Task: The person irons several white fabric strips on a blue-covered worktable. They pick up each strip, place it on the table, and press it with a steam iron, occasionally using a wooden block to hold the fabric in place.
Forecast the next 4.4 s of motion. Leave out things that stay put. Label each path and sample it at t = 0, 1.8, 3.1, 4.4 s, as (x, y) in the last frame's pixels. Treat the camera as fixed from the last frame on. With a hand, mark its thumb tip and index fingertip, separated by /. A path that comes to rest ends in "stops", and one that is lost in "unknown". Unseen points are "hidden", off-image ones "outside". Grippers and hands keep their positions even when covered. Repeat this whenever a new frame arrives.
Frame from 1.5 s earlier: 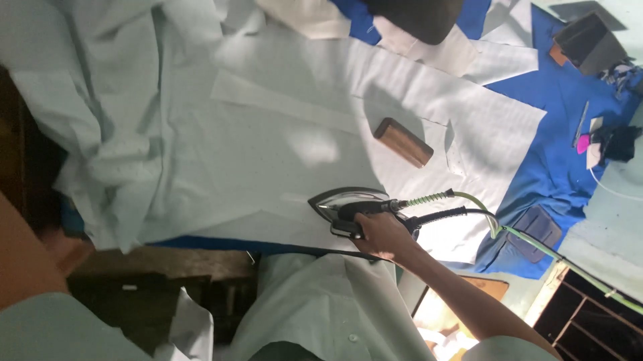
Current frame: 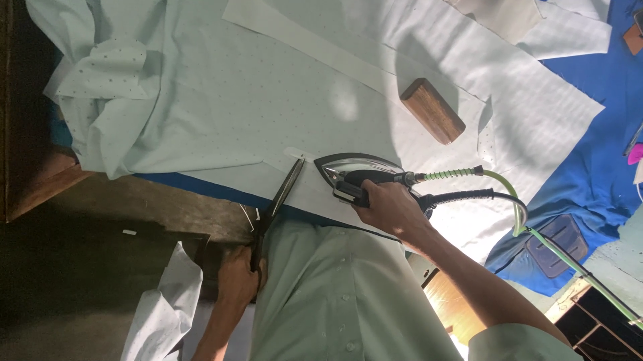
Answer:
black and chrome steam iron: (368, 183) (370, 181) (365, 185) (337, 171)
left hand: (259, 261)/(252, 266) (226, 136)/(226, 123) (285, 172)/(300, 160) (292, 117)/(297, 115)
right hand: (356, 204)/(372, 202) (351, 200)/(356, 193) (356, 204)/(360, 199) (317, 190)/(327, 184)

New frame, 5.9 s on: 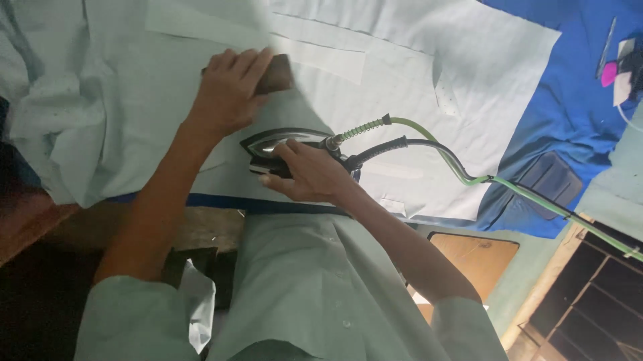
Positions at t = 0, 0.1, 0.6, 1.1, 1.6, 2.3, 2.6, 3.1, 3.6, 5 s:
black and chrome steam iron: (295, 155) (288, 159) (296, 161) (293, 160) (292, 161) (287, 154) (285, 156) (288, 155) (272, 159) (286, 156)
brown wooden block: (251, 77) (220, 101) (232, 130) (199, 95) (200, 98) (208, 89) (208, 89) (202, 92) (201, 93) (205, 89)
left hand: (264, 95)/(269, 52) (238, 117)/(232, 75) (254, 141)/(246, 106) (227, 104)/(208, 65) (231, 103)/(211, 64) (233, 96)/(214, 60) (235, 96)/(213, 59) (232, 94)/(207, 61) (232, 95)/(207, 61) (236, 92)/(208, 58)
right hand: (264, 180)/(276, 155) (265, 174)/(275, 167) (265, 180)/(284, 169) (282, 181)/(287, 166) (279, 182)/(287, 167) (270, 176)/(276, 163) (269, 191)/(280, 148) (290, 189)/(287, 145) (275, 163)/(284, 150) (274, 197)/(259, 146)

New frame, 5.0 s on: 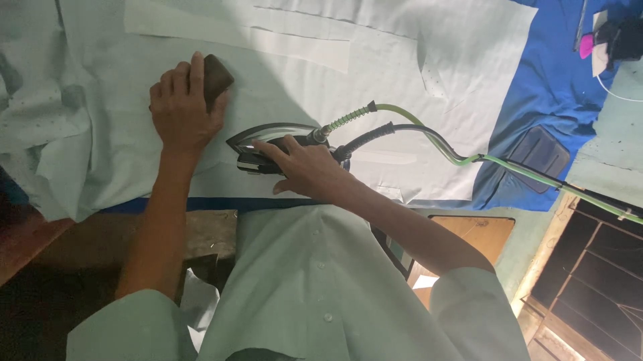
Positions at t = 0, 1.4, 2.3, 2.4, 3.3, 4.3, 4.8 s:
black and chrome steam iron: (283, 149) (277, 147) (370, 162) (364, 165) (362, 157) stops
brown wooden block: (196, 87) (200, 84) (265, 137) (267, 136) (268, 137) (273, 137) (277, 137)
left hand: (228, 88)/(197, 55) (223, 92)/(199, 52) (288, 143)/(286, 112) (293, 142)/(287, 110) (295, 143)/(287, 111) (300, 142)/(288, 113) (303, 142)/(289, 112)
right hand: (275, 192)/(255, 141) (242, 178)/(270, 165) (348, 196)/(366, 180) (342, 195)/(362, 177) (351, 175)/(356, 166) (345, 172)/(354, 164) (346, 168)/(359, 166)

